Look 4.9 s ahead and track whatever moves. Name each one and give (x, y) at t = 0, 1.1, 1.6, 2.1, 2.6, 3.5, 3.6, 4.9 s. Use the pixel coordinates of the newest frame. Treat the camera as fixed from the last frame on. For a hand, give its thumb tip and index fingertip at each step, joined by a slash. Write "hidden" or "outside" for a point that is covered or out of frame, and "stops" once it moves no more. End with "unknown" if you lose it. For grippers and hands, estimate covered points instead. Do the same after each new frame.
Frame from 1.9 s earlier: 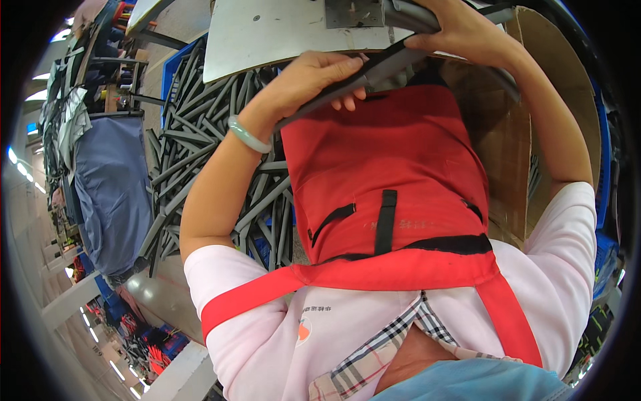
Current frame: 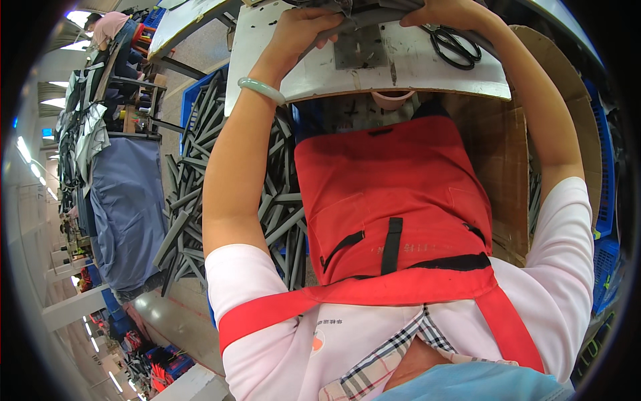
bundle of gray fabric strips: (456, 22) (454, 52) (466, 47) (470, 47) (491, 57) (444, 62) (449, 49) (487, 47)
chain of gray black-edged strips: (346, 18) (344, 63) (366, 42) (361, 26) (292, 43) (360, 117) (363, 98) (358, 28)
left hand: (338, 19)/(340, 17) (353, 70)/(344, 46) (352, 50)/(348, 48) (341, 26)/(342, 24) (301, 18)/(309, 19) (351, 122)/(352, 95) (348, 110)/(351, 85) (346, 27)/(346, 27)
right hand: (406, 24)/(404, 3) (426, 63)/(420, 28) (423, 39)/(419, 19) (415, 24)/(412, 6) (434, 19)/outside (438, 93)/(409, 47) (494, 108)/(464, 60) (445, 29)/(443, 20)

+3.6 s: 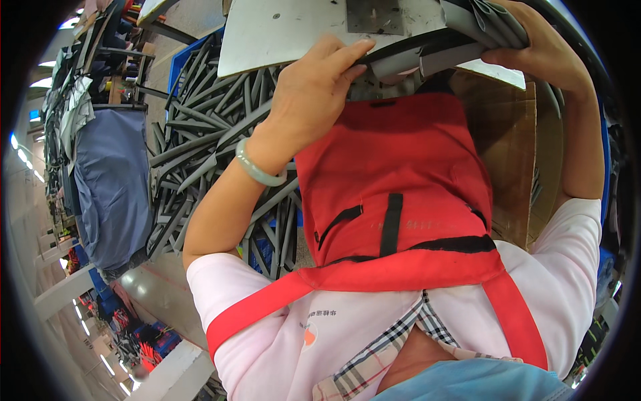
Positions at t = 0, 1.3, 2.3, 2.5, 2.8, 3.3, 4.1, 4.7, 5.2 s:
bundle of gray fabric strips: (491, 25) (511, 34) (522, 60) (521, 56) (527, 58) (549, 140) (500, 129) hidden hidden
chain of gray black-edged strips: (386, 60) outside outside outside outside (295, 34) (277, 34) (275, 34) (284, 168)
left hand: (361, 74)/(367, 47) outside outside/(362, 2) outside outside (301, 22)/(300, 25) (281, 21)/(282, 26) (280, 22)/(280, 26) (361, 134)/(360, 131)
right hand: (527, 94)/(508, 39) (470, 8)/outside (477, 23)/(474, 9) (473, 18)/(473, 6) (486, 9)/outside (596, 118)/(588, 108) (492, 145)/(485, 141) (500, 199)/(514, 193) (532, 97)/(529, 86)

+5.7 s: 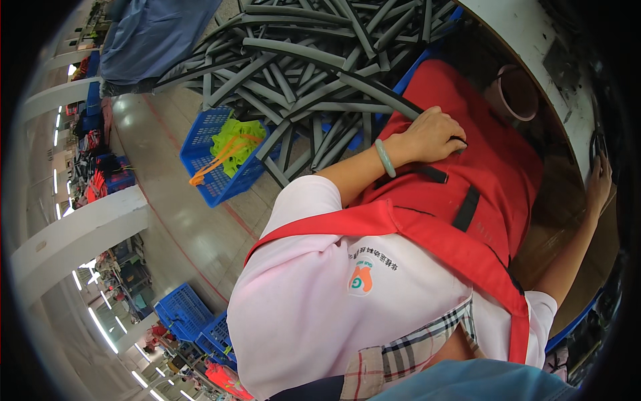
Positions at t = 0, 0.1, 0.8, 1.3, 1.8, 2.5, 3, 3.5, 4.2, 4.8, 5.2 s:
black scissors: (598, 145) (598, 145) (595, 156) (506, 111) (471, 117) (441, 91) (371, 81) (280, 89) (259, 81) (261, 81) (337, 74)
chain of gray black-edged strips: (379, 93) (379, 94) (292, 50) (288, 40) (296, 43) (240, 159) (255, 159) (249, 138) (258, 131) (260, 128) (268, 110)
left hand: (462, 148)/(460, 142) (463, 144)/(461, 138) (247, 38)/(242, 42) (254, 48)/(237, 53) (252, 37)/(253, 46) (238, 67)/(241, 67) (240, 95)/(239, 93) (242, 88)/(253, 90) (257, 101)/(258, 98) (261, 104)/(262, 99) (279, 98)/(267, 90)
right hand: (599, 157)/(602, 148) (599, 157)/(602, 149) (595, 166)/(602, 157) (523, 141)/(524, 125) (489, 144)/(489, 128) (462, 123)/(461, 107) (395, 108)/(392, 96) (286, 103)/(303, 101) (279, 91)/(302, 85) (279, 88)/(299, 84) (370, 94)/(373, 86)

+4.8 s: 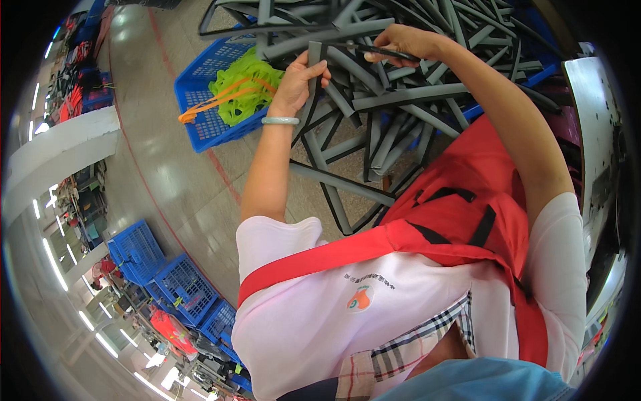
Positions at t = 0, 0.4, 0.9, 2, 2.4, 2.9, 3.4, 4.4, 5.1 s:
black scissors: (375, 50) (463, 105) (587, 238) (586, 255) stops
chain of gray black-edged strips: (311, 90) (344, 79) (539, 163) (572, 211) (560, 249) (575, 237) (603, 225) (615, 214) (571, 240)
left hand: (325, 63)/(326, 57) (365, 72)/(351, 55) (572, 176)/(567, 166) (588, 227)/(581, 216) (548, 218)/(547, 211) (571, 230)/(571, 225) (605, 212)/(605, 200) (618, 175)/(616, 171) (526, 278)/(530, 282)
right hand: (364, 58)/(380, 63) (458, 120)/(459, 111) (581, 246)/(589, 244) (585, 235)/(586, 218) (578, 295)/(582, 303) (576, 255)/(586, 253) (597, 235)/(606, 238) (611, 228)/(619, 229) (563, 231)/(578, 226)

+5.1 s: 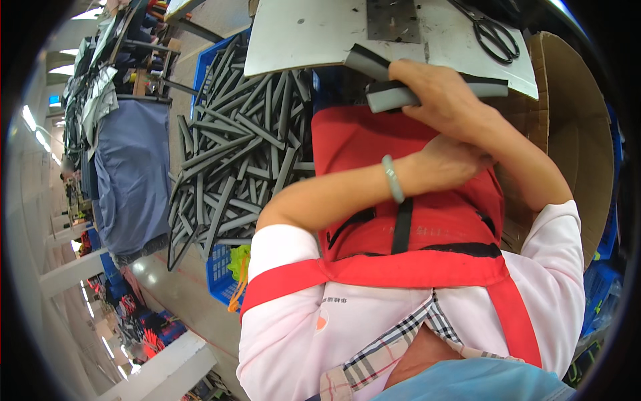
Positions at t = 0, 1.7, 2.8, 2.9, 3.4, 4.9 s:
chain of gray black-edged strips: (421, 88) (558, 183) hidden hidden hidden hidden
left hand: (476, 163)/(488, 155) (413, 161)/(415, 160) (412, 150)/(413, 148) (411, 148)/(413, 146) (316, 158)/(317, 153) (385, 201)/(391, 181)
right hand: (406, 103)/(397, 78) (581, 165)/(579, 157) (548, 131)/(547, 120) (536, 119)/(533, 107) (450, 124)/(447, 118) (360, 148)/(350, 128)

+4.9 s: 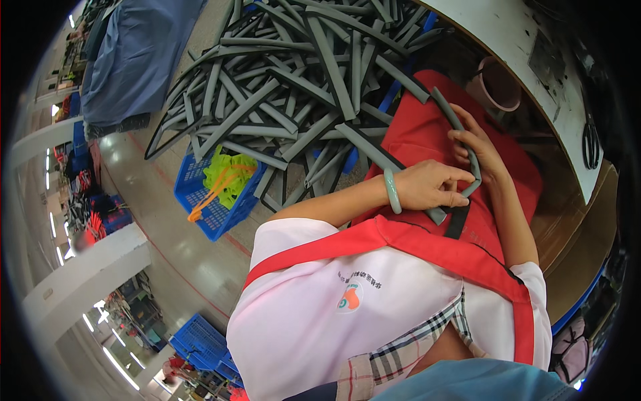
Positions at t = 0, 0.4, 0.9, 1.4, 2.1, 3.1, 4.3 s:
long chain of gray black-edged strips: (461, 140) (479, 147) (459, 92) (484, 130) (472, 120) (549, 167) (571, 81)
left hand: (461, 201)/(467, 184) (360, 79)/(338, 50) (436, 135)/(425, 139) (461, 164)/(451, 156) (458, 147)/(458, 147) (534, 145)/(529, 142) (566, 70)/(558, 61)
right hand: (455, 135)/(449, 109) (480, 158)/(471, 126) (519, 156)/(514, 133) (503, 144)/(507, 120) (490, 133)/(489, 112) (556, 201)/(565, 167) (573, 96)/(585, 85)

